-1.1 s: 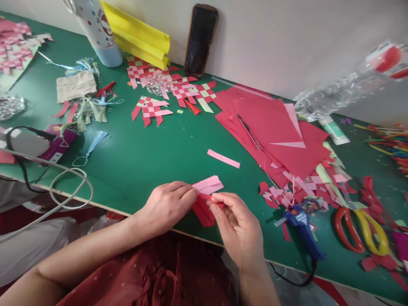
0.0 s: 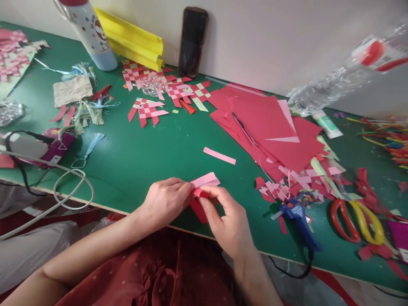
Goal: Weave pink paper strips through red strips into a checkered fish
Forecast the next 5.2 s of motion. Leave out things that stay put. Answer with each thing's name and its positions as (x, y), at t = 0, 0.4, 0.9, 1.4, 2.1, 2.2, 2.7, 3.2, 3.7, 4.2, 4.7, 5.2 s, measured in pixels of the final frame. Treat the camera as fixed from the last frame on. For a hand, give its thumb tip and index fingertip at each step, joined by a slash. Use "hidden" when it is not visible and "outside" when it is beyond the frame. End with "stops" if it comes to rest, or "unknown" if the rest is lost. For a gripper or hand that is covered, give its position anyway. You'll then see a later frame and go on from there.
right hand: (206, 196)/(202, 190) (214, 185)/(217, 177) (213, 193)/(210, 195) (215, 208)/(211, 209) (203, 221)/(192, 213) (203, 220)/(191, 213) (203, 203)/(205, 182) (206, 200)/(201, 195) (207, 204)/(203, 194) (215, 200)/(214, 189) (204, 219)/(198, 218) (205, 218)/(195, 215)

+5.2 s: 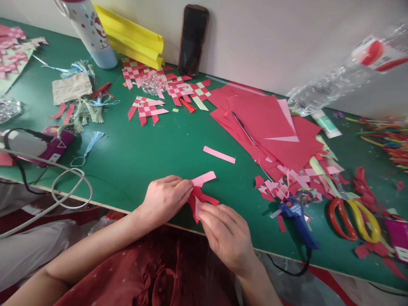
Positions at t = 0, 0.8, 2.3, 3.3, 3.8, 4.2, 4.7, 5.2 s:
left hand: (190, 186)/(190, 187) (192, 191)/(190, 190) (191, 198)/(194, 190) stops
right hand: (205, 216)/(195, 213) (206, 189)/(210, 175) (208, 207)/(203, 203) (194, 213)/(191, 200) (197, 211)/(194, 202) (211, 211)/(208, 207) (205, 212)/(203, 205) (217, 205)/(210, 197)

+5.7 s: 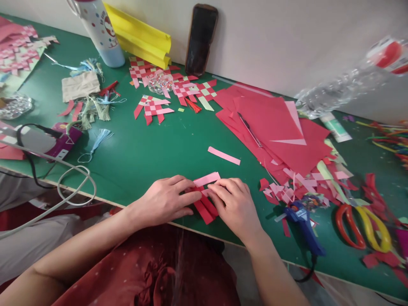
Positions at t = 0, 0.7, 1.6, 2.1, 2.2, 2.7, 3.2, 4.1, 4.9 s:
left hand: (195, 211)/(202, 195) (189, 222)/(201, 206) (187, 224)/(200, 198) (183, 222)/(197, 203) (182, 222)/(195, 204) (183, 222)/(196, 202) (183, 220)/(196, 202) (196, 191)/(200, 189) (199, 189)/(198, 192)
right hand: (211, 191)/(208, 189) (212, 182)/(210, 185) (211, 180)/(209, 180) (215, 185)/(211, 179) (211, 196)/(206, 190) (206, 214)/(201, 207) (208, 215)/(202, 208) (209, 213)/(211, 211) (205, 202)/(206, 197)

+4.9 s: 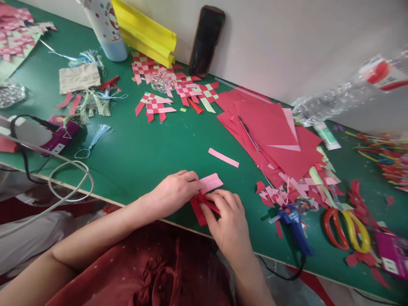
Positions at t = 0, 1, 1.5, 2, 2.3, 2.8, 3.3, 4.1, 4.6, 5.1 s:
left hand: (199, 190)/(197, 193) (197, 183)/(193, 189) (196, 182)/(193, 190) (197, 193)/(202, 192) (189, 192)/(203, 194) (191, 192)/(198, 193) (187, 190)/(199, 192) (188, 188)/(197, 191) (195, 203)/(203, 198) (196, 247)/(209, 219)
right hand: (204, 202)/(205, 198) (217, 188)/(214, 188) (220, 193)/(216, 193) (214, 211)/(206, 208) (212, 210)/(204, 208) (217, 195)/(213, 189) (228, 191)/(231, 176) (203, 200)/(197, 198) (212, 192)/(207, 184) (203, 194)/(200, 195)

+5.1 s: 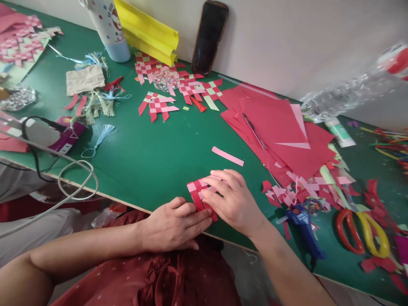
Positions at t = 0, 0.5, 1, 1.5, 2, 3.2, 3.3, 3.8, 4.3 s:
left hand: (199, 247)/(212, 219) (198, 243)/(211, 220) (190, 228)/(196, 219) (190, 200)/(191, 186) (192, 194)/(193, 184) (204, 234)/(212, 207) (204, 234)/(212, 208) (193, 239)/(201, 206) (193, 235)/(202, 205)
right hand: (207, 194)/(203, 194) (207, 191)/(201, 193) (202, 195)/(196, 194) (200, 217)/(199, 203) (202, 218)/(200, 208) (216, 184)/(218, 188) (216, 183)/(218, 186) (214, 181)/(216, 184) (197, 186)/(190, 180)

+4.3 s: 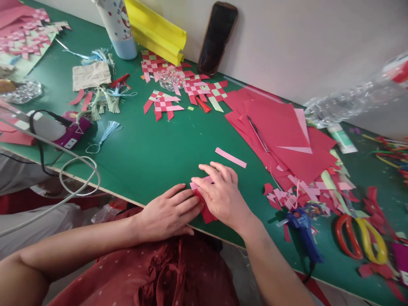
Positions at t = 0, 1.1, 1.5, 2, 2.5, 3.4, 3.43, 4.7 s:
red and pink paper strip weaving: (201, 196) (205, 195) (206, 195) (208, 192) (207, 198) (204, 205) stops
left hand: (195, 234)/(205, 205) (201, 240)/(211, 207) (195, 209)/(204, 196) (196, 193)/(202, 193) (194, 209)/(200, 205) (192, 219)/(199, 213) (192, 218)/(199, 213) (210, 198)/(201, 190)
right hand: (200, 186)/(193, 180) (208, 189)/(207, 184) (212, 187)/(208, 181) (208, 219)/(206, 206) (204, 233)/(200, 217) (208, 191)/(203, 187) (208, 191)/(203, 188) (222, 193)/(216, 197)

